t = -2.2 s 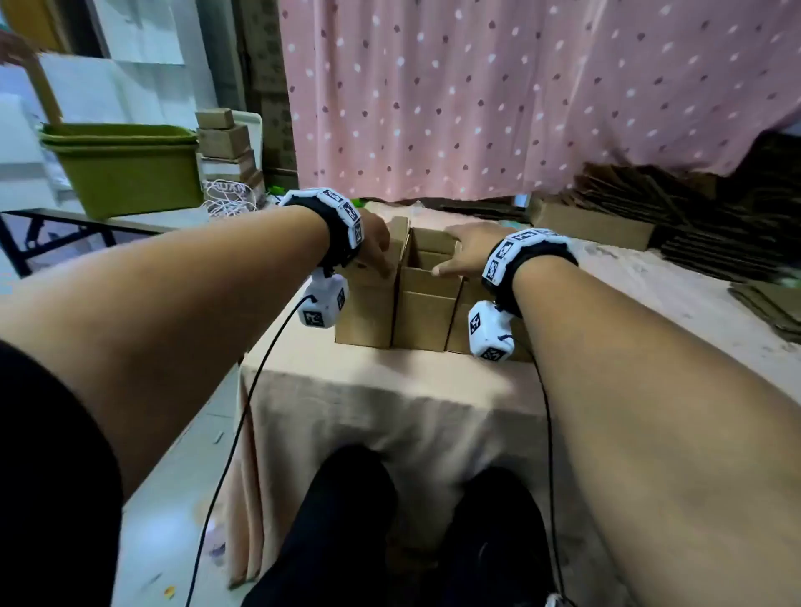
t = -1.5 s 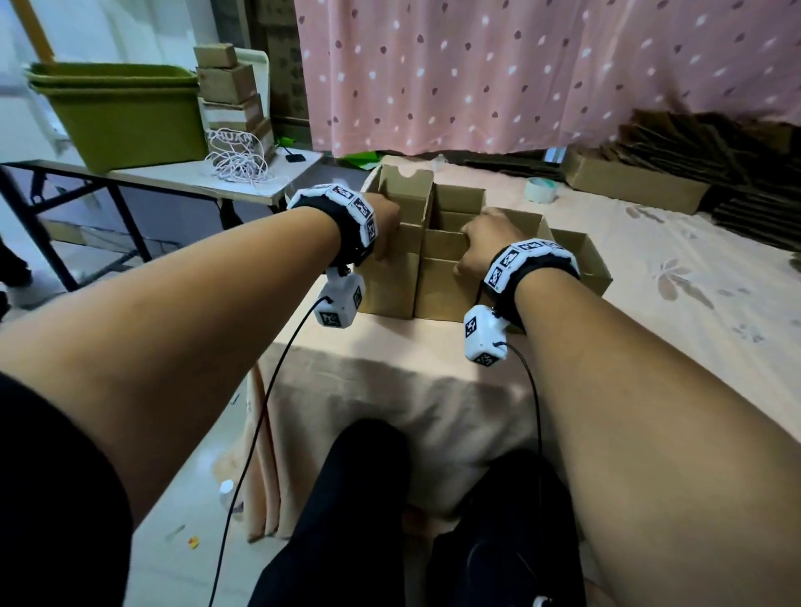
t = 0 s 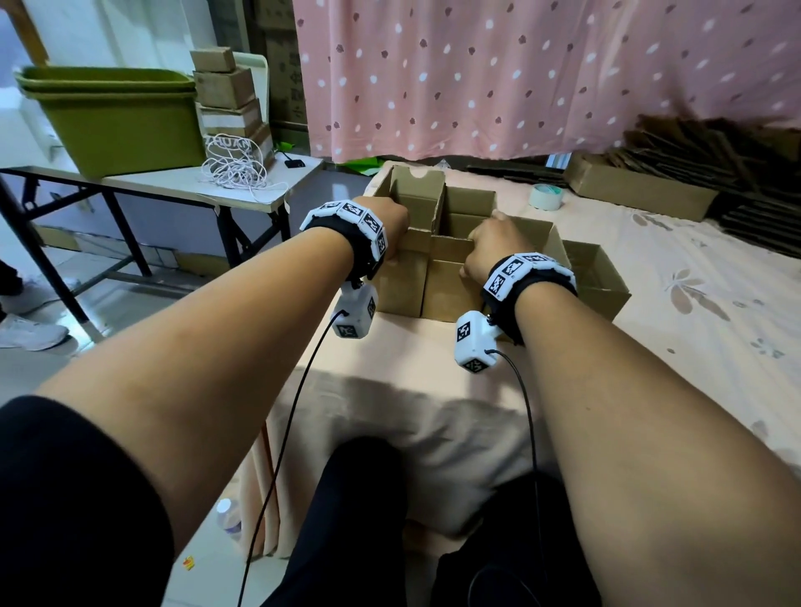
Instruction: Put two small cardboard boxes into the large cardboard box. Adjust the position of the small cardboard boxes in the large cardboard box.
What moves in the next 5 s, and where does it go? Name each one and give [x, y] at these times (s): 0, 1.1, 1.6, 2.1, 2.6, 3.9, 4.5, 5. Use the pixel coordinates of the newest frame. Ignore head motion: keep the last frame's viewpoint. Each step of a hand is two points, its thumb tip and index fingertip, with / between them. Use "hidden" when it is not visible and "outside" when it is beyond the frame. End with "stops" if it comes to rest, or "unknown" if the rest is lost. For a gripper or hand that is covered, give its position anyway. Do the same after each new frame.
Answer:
large cardboard box: [405, 253] [397, 273] [401, 272] [393, 275] [399, 273] [438, 254] [438, 241] [431, 235]
medium open cardboard box: [456, 258] [421, 122] [430, 170] [419, 174] [416, 182] [446, 170] [444, 168] [434, 169]
left hand: [394, 264]/[381, 246] [386, 256]/[379, 250] [388, 266]/[383, 252] [390, 261]/[384, 250] [390, 260]/[383, 252] [402, 226]/[377, 239] [410, 137]/[389, 140] [379, 86]/[385, 110]
right hand: [467, 271]/[467, 255] [435, 134]/[438, 127] [440, 182]/[459, 177] [419, 188]/[437, 177] [421, 191]/[430, 176] [520, 161]/[532, 145] [515, 145]/[512, 161] [510, 118]/[498, 140]

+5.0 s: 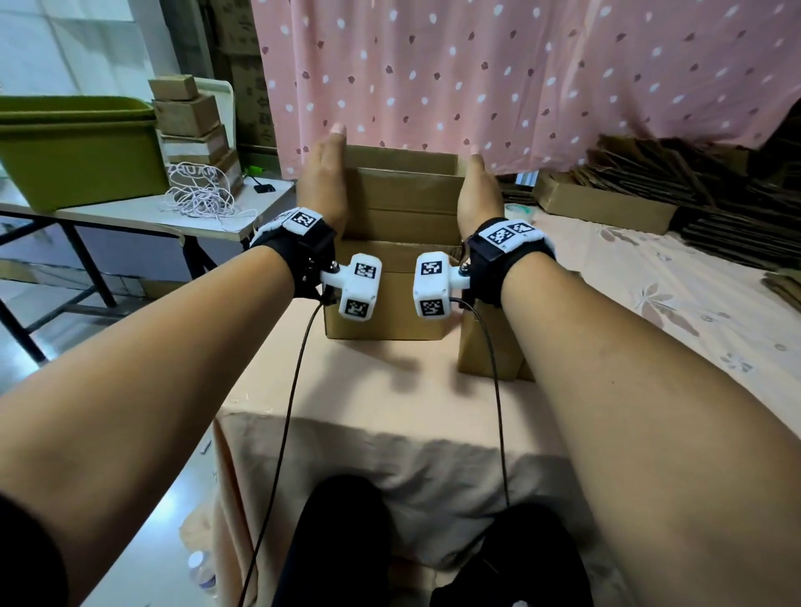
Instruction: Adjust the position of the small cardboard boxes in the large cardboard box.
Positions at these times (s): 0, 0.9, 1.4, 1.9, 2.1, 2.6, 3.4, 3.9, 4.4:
large cardboard box: [396, 288] [371, 325] stops
medium open cardboard box: [402, 203] [375, 194] [375, 198] [343, 212] [333, 226] [320, 257] [358, 263] [365, 276] [380, 279]
left hand: [339, 123]/[349, 144] [327, 155]/[354, 179] [316, 154]/[350, 174] [294, 163]/[330, 182] [287, 168]/[324, 189] [275, 182]/[311, 211] [305, 189]/[340, 207] [304, 183]/[341, 205] [304, 189]/[343, 216]
right hand: [475, 150]/[465, 170] [446, 156]/[422, 171] [444, 162]/[412, 182] [417, 170]/[393, 192] [407, 177]/[389, 192] [400, 193]/[381, 211] [429, 197]/[410, 214] [427, 210]/[411, 231] [422, 213]/[415, 230]

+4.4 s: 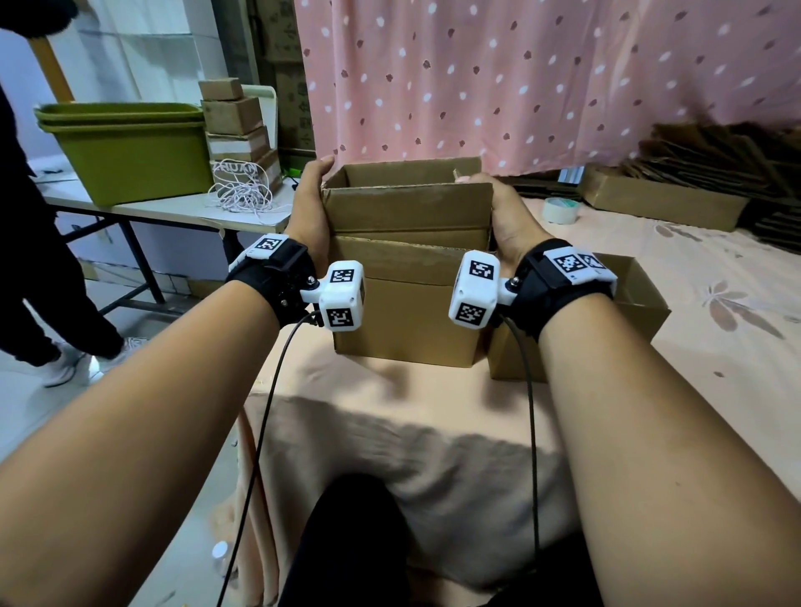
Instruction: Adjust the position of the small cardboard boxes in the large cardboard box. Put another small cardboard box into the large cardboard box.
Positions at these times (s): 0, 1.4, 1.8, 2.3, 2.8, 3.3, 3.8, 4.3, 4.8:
large cardboard box: [407, 300] [407, 300] [407, 300] [407, 300] [428, 301] [425, 300] [424, 297] [412, 299] [415, 304]
medium open cardboard box: [408, 209] [416, 234] [416, 235] [457, 223] [457, 223] [457, 223] [457, 223] [457, 223] hidden
small open cardboard box: [516, 347] [516, 347] [516, 347] [516, 347] [528, 306] [521, 309] [535, 113] [436, 138] [426, 199]
left hand: [334, 158]/[374, 184] [350, 236]/[357, 192] [351, 235]/[363, 195] [383, 210]/[391, 195] [438, 231]/[433, 243] [435, 235]/[414, 252] [438, 242]/[431, 246] [352, 228]/[343, 216] [351, 233]/[351, 227]
right hand: [458, 183]/[451, 198] [490, 244]/[478, 198] [489, 232]/[472, 221] [520, 188]/[502, 197] [519, 246]/[533, 267] [504, 311]/[504, 302] [551, 167]/[539, 124] [507, 171]/[475, 134] [498, 216]/[454, 185]

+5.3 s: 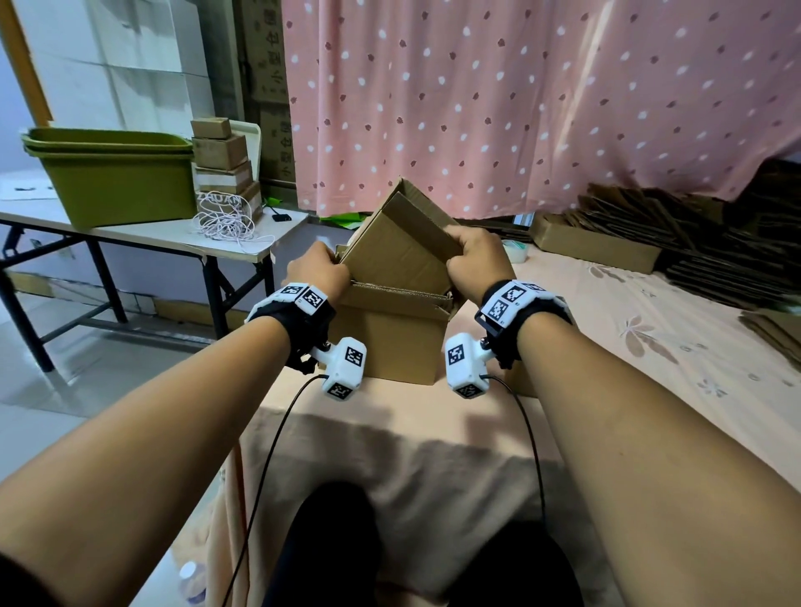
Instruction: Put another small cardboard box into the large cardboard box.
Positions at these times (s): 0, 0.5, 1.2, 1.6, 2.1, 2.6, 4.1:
large cardboard box: [393, 333] [394, 332] [390, 312] stops
small open cardboard box: [400, 245] [404, 246] [410, 243] [390, 242] [386, 251] [395, 267] [408, 275]
left hand: [335, 270]/[334, 264] [333, 271]/[350, 249] [349, 227]/[354, 254] [366, 195]/[353, 231] [361, 223]/[347, 252] [360, 232]/[347, 268] [343, 243]/[347, 258]
right hand: [459, 267]/[428, 239] [439, 263]/[448, 235] [461, 226]/[457, 231] [444, 223]/[442, 224] [433, 229]/[431, 238] [441, 228]/[434, 233] [441, 267]/[432, 250]

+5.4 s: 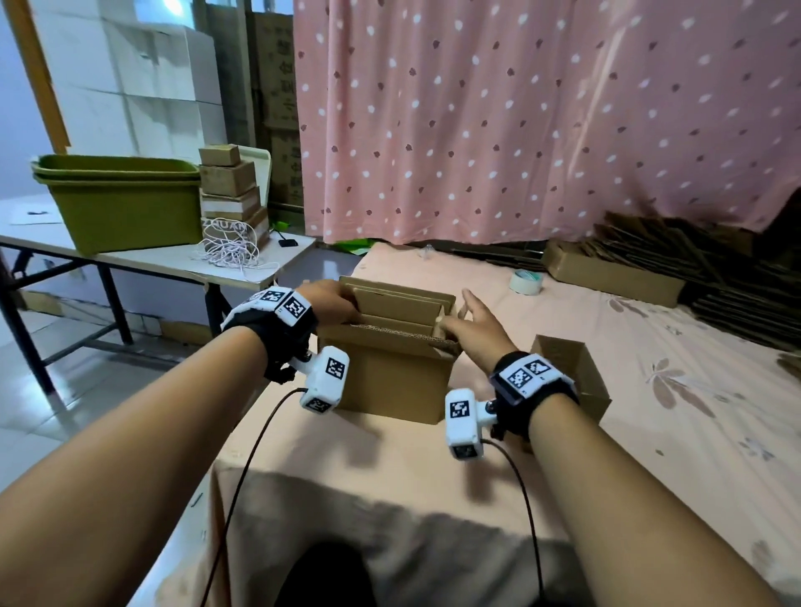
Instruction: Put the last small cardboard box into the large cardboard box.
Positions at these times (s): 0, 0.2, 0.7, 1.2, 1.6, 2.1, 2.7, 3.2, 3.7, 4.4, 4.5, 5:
large cardboard box: [388, 365] [388, 365] [388, 365] [405, 361] [379, 366] stops
smallest open cardboard box: [569, 382] [569, 382] [562, 371] [509, 280] [448, 229] [417, 258] [398, 260] [396, 271] [397, 275] [401, 298] [394, 302] [391, 306]
left hand: [357, 319]/[362, 311] [381, 292]/[387, 260] [472, 328]/[459, 328] [449, 299]/[433, 302] [381, 281]/[365, 271] [392, 277]/[352, 220] [374, 251]/[357, 215] [367, 248]/[359, 230] [366, 265]/[359, 242] [375, 268]/[364, 270] [369, 276]/[360, 269] [362, 290]/[363, 269]
right hand: [437, 321]/[458, 296] [478, 299]/[475, 296] [542, 369]/[543, 376] [514, 297]/[512, 302] [449, 242]/[442, 244] [429, 261]/[420, 252] [423, 253]/[421, 233] [419, 252]/[421, 231] [411, 256]/[411, 233] [416, 302]/[406, 297] [412, 307]/[401, 305] [407, 315]/[396, 306]

